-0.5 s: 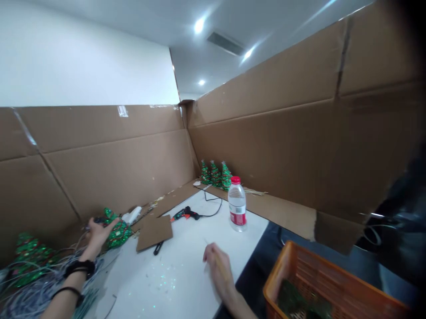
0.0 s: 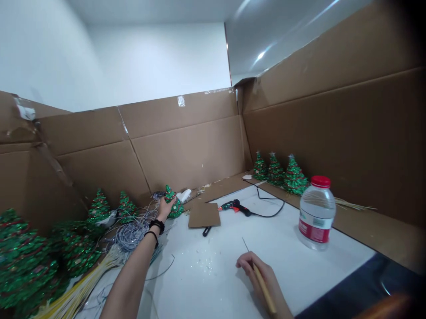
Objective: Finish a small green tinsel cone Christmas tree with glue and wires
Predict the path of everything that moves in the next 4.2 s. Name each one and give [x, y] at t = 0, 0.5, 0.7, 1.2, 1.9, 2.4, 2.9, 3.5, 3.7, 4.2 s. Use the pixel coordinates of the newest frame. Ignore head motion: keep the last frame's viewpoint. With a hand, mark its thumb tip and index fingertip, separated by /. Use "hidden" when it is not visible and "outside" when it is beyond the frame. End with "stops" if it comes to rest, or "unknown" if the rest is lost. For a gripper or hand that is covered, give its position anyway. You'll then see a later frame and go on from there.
green tinsel cone tree with red trim: [173, 204] [181, 228] [194, 262] stops
wooden-handled awl: [261, 282] [265, 276] [269, 277] [268, 283] [264, 280] [262, 280] [261, 282] [259, 280] [258, 280] [262, 284]
left hand: [177, 199]/[171, 197] [180, 224]/[179, 215] [195, 254]/[193, 238] [185, 253]/[186, 234] [133, 258]/[135, 259] [131, 242]/[136, 242] [126, 257]/[129, 259] [166, 221]/[164, 218] [168, 222]/[166, 221] [172, 220]/[170, 220]
right hand: [241, 259]/[241, 270] [245, 257]/[245, 269] [247, 256]/[247, 271] [245, 261]/[249, 277] [240, 264]/[247, 282] [238, 266]/[246, 284] stops

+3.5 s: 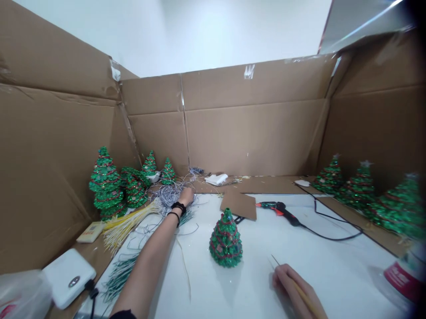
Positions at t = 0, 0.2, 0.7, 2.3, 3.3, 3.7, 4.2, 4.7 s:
wooden-handled awl: [300, 291] [298, 291] [303, 297] [197, 188] [284, 148] [269, 181] [298, 168] [284, 179]
silver star topper on wire: hidden hidden hidden [188, 188] [257, 155] [251, 189] [254, 174] [249, 165]
left hand: [198, 193]/[197, 190] [199, 195]/[198, 193] [204, 194]/[202, 194] [189, 180]/[188, 184] [188, 169]/[188, 173] [250, 183]/[257, 197] [247, 179]/[248, 191] [240, 179]/[240, 193]
right hand: [275, 268]/[276, 287] [275, 267]/[275, 286] [276, 267]/[276, 287] [195, 198]/[201, 197] [265, 148]/[266, 154] [254, 177]/[249, 180] [264, 154]/[250, 164] [243, 170]/[235, 177]

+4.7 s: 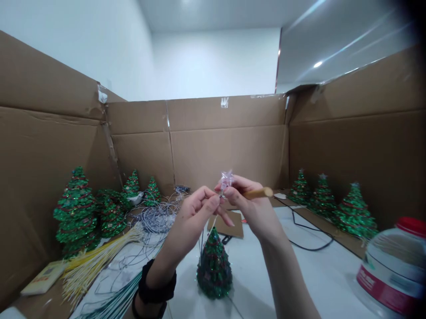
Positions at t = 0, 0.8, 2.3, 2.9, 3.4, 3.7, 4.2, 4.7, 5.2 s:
wooden-handled awl: [254, 193] [244, 185] [372, 191] [377, 198] [286, 177] [250, 183] [232, 186] [231, 185] [237, 185]
silver star topper on wire: [226, 182] [227, 173] [346, 162] [362, 172] [271, 172] [239, 188] [209, 189] [231, 217] [226, 220]
left hand: [219, 195]/[220, 208] [217, 192]/[214, 207] [208, 196]/[204, 202] [199, 199]/[194, 206] [188, 184]/[181, 195] [197, 177]/[196, 187] [209, 183]/[207, 188] [214, 190]/[211, 196] [208, 185]/[209, 195]
right hand: [220, 187]/[215, 194] [224, 179]/[219, 187] [332, 165]/[345, 165] [340, 167]/[351, 170] [265, 168]/[268, 176] [237, 181]/[239, 195] [216, 180]/[207, 192] [209, 183]/[216, 191] [214, 178]/[218, 189]

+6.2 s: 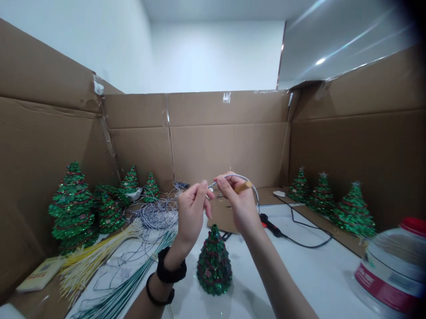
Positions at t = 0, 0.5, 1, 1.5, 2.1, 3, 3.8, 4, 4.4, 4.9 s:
green tinsel cone tree with red trim: [214, 263] [214, 263] [197, 237] [196, 238] [194, 238] [195, 239] [214, 268] [210, 265] stops
wooden-handled awl: [242, 187] [239, 213] [239, 267] [227, 268] [228, 267] [226, 273] [218, 220] [219, 222] [220, 224] [223, 227]
silver star topper on wire: [252, 188] [260, 275] [261, 263] [261, 279] [260, 278] [260, 280] [268, 288] [270, 287] [273, 283] [266, 281]
left hand: [205, 179]/[212, 198] [220, 221]/[218, 213] [213, 238]/[213, 238] [207, 238]/[214, 237] [208, 239]/[214, 236] [210, 240]/[216, 236] [221, 239]/[209, 213] [207, 225]/[203, 204] [225, 214]/[232, 217] [223, 219]/[225, 224]
right hand: [218, 175]/[215, 184] [221, 200]/[225, 207] [222, 238]/[222, 241] [217, 242]/[215, 245] [216, 242]/[215, 246] [215, 245]/[213, 251] [212, 220]/[204, 226] unknown

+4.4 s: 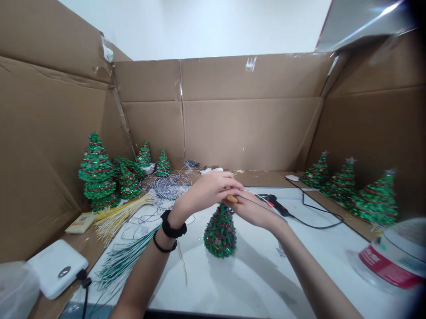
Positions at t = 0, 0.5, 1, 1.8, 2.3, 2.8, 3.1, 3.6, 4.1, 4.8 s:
wooden-handled awl: [231, 198] [233, 201] [257, 212] [252, 192] [281, 191] [275, 190] [269, 194] [264, 192] [253, 188] [244, 205]
silver star topper on wire: [280, 250] [273, 247] [263, 206] [276, 219] [310, 195] [295, 213] [285, 201] [276, 196] [260, 190] [250, 196]
left hand: [238, 189]/[245, 193] [235, 194]/[236, 198] [236, 194]/[233, 199] [228, 195]/[223, 198] [230, 200]/[226, 202] [237, 192]/[236, 196] [235, 199]/[231, 201] [236, 197]/[233, 199] [228, 200]/[224, 202] [235, 192]/[232, 196]
right hand: [228, 199]/[229, 208] [227, 201]/[230, 208] [240, 199]/[235, 202] [232, 179]/[227, 194] [258, 174]/[245, 178] [251, 174]/[243, 184] [249, 177]/[242, 190] [243, 182]/[247, 189] [242, 186]/[248, 188] [230, 196]/[229, 196]

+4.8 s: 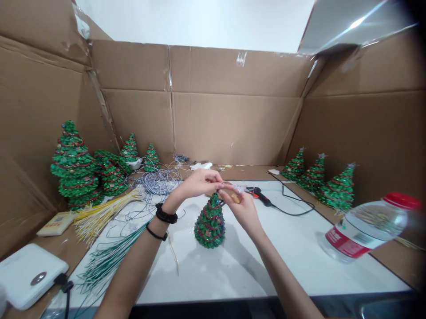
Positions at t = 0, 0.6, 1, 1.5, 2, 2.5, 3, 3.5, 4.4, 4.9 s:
green tinsel cone tree with red trim: [210, 223] [211, 224] [208, 227] [196, 206] [183, 182] [176, 180] [188, 182] [193, 183] [187, 183] [191, 185]
wooden-handled awl: [234, 197] [245, 179] [250, 174] [235, 178] [249, 182] [231, 198] [214, 213] [216, 211] [215, 198] [217, 203]
silver star topper on wire: [240, 189] [229, 176] [234, 172] [218, 179] [139, 149] hidden hidden hidden hidden [155, 149]
left hand: [226, 186]/[223, 189] [227, 201]/[228, 201] [248, 201]/[236, 204] [229, 183]/[230, 183] [156, 136]/[162, 144] [159, 149]/[155, 151] [173, 154]/[169, 157] [177, 155]/[173, 158] [165, 139]/[168, 150] [170, 142]/[173, 151]
right hand: [221, 189]/[220, 189] [231, 174]/[231, 176] [236, 167]/[235, 169] [222, 176]/[220, 177] [232, 170]/[222, 177] [204, 195]/[199, 192] [202, 200]/[208, 181] [208, 195]/[209, 201] [209, 190]/[205, 188] [210, 193]/[205, 197]

